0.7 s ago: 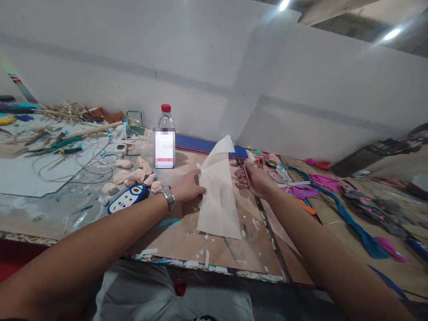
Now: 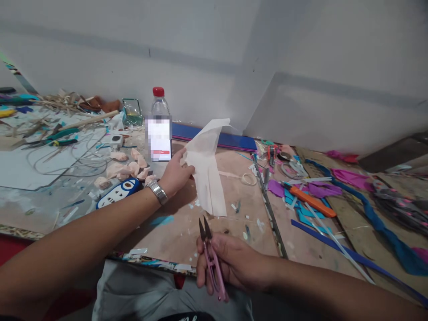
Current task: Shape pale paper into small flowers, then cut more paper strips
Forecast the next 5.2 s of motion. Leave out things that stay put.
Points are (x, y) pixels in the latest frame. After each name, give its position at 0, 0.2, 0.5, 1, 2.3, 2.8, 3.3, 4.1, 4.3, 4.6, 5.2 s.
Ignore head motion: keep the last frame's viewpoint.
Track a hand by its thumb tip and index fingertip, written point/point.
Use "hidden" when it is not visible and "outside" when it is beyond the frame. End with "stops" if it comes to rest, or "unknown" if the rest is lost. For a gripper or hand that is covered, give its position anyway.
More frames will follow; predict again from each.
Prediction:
pink thread snips: (212, 259) (211, 257) (209, 260) (213, 245) (218, 238) (218, 238) (218, 234) (219, 229) stops
left hand: (195, 169)/(188, 148) (191, 168)/(187, 148) (191, 169)/(190, 150) (191, 170)/(191, 151) (190, 170)/(190, 152) (190, 169)/(191, 152) (194, 169)/(192, 150) (209, 197)/(195, 166) (206, 199)/(204, 182) stops
right hand: (212, 235)/(199, 250) (212, 237)/(199, 248) (212, 235)/(196, 249) (217, 224)/(202, 235) (215, 219)/(209, 231) (214, 220)/(209, 233) (216, 215)/(207, 224) (218, 218)/(207, 223) (216, 218)/(206, 225) (217, 220)/(209, 229) (218, 219)/(210, 228)

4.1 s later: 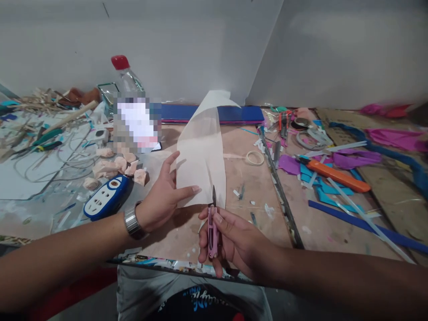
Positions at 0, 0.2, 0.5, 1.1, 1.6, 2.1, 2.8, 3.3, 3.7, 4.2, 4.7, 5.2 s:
pale paper sheet: (203, 150) (202, 152) (200, 153) (203, 151) (203, 152) (204, 152) (205, 153) (206, 156) (206, 156) (206, 157) (208, 160) (209, 162)
pink thread snips: (213, 225) (213, 227) (212, 227) (212, 227) (213, 227) (213, 224) (214, 223) (215, 221) (215, 220) (215, 219) (217, 215) (218, 214)
left hand: (200, 188)/(183, 152) (198, 190)/(196, 170) (197, 189)/(197, 172) (198, 192)/(196, 173) (198, 191)/(196, 172) (199, 192)/(196, 172) (198, 194)/(192, 164) (201, 199)/(194, 164) (201, 199)/(194, 164) (201, 199)/(195, 164) (203, 204)/(197, 165) (205, 209)/(198, 167)
right hand: (211, 212)/(200, 217) (209, 213)/(200, 220) (210, 215)/(202, 224) (211, 214)/(203, 224) (210, 215)/(204, 227) (211, 211)/(204, 223) (212, 208)/(200, 218) (212, 208)/(205, 219) (211, 207)/(206, 222) (212, 205)/(207, 228) (213, 200)/(207, 231) (215, 199)/(209, 228)

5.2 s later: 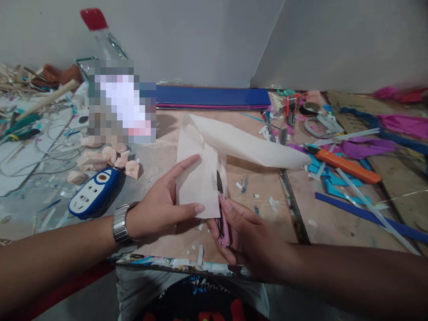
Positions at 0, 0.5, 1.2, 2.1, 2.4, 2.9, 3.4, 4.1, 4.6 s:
pale paper sheet: (212, 152) (212, 152) (212, 156) (213, 158) (212, 159) (212, 160) (209, 165) (205, 174) (204, 175)
pink thread snips: (222, 210) (223, 211) (225, 206) (225, 206) (225, 206) (225, 206) (225, 211) (218, 218) (217, 219)
left hand: (208, 207)/(199, 157) (208, 206)/(199, 158) (208, 213)/(202, 160) (209, 218)/(204, 161) (209, 219)/(204, 162) (209, 218)/(204, 162) (198, 190)/(198, 155) (197, 185)/(188, 149) (198, 193)/(189, 147)
right hand: (218, 194)/(211, 226) (218, 196)/(212, 223) (219, 192)/(216, 211) (220, 192)/(220, 216) (220, 193)/(220, 216) (220, 193)/(221, 217) (220, 198)/(221, 225) (216, 209)/(215, 240) (214, 210)/(212, 236)

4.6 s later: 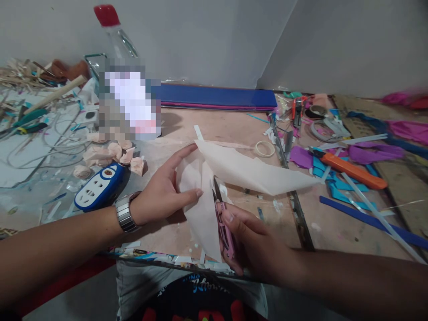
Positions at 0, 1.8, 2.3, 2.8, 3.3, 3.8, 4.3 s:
pale paper sheet: (210, 174) (218, 192) (189, 170) (191, 170) (202, 178) (212, 169) (208, 168)
pink thread snips: (222, 218) (223, 222) (217, 234) (222, 217) (229, 213) stops
left hand: (203, 192)/(196, 146) (193, 167)/(180, 126) (178, 146)/(178, 144) (176, 144)/(163, 130) (188, 156)/(157, 110) (198, 177)/(188, 152) (206, 178)/(200, 163)
right hand: (219, 209)/(216, 235) (217, 221)/(232, 263) (211, 230)/(216, 248) (217, 221)/(216, 236) (224, 219)/(216, 227) unknown

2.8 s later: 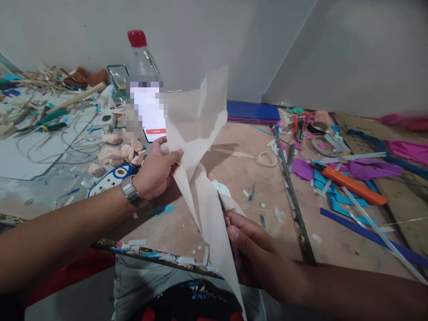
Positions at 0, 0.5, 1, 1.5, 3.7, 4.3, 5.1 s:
pale paper sheet: (198, 175) (209, 183) (219, 175) (215, 174) (224, 181) (216, 181) (215, 182)
pink thread snips: (227, 220) (234, 217) (234, 216) (235, 216) hidden (237, 213) (233, 210)
left hand: (186, 150)/(175, 137) (198, 162)/(172, 118) (206, 182)/(197, 158) (214, 182)/(207, 169) (214, 186)/(213, 160) (211, 190)/(210, 164) (211, 199)/(208, 156)
right hand: (223, 224)/(220, 239) (229, 221)/(220, 230) unknown

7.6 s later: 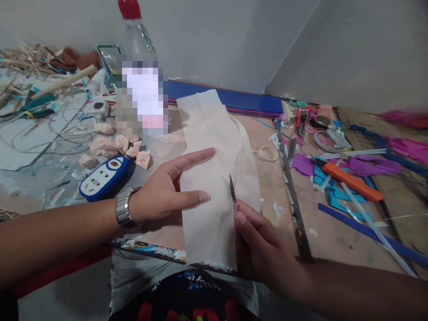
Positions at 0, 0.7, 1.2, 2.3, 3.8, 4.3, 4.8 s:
left hand: (211, 197)/(214, 152) (213, 204)/(218, 157) (212, 204)/(216, 158) (211, 210)/(220, 157) (210, 206)/(217, 153) (213, 220)/(225, 162) (213, 224)/(225, 162)
right hand: (231, 210)/(219, 213) (234, 209)/(225, 224) (233, 209)/(227, 226) (236, 205)/(232, 227) (235, 204)/(230, 224) (237, 204)/(233, 220) (236, 203)/(232, 219)

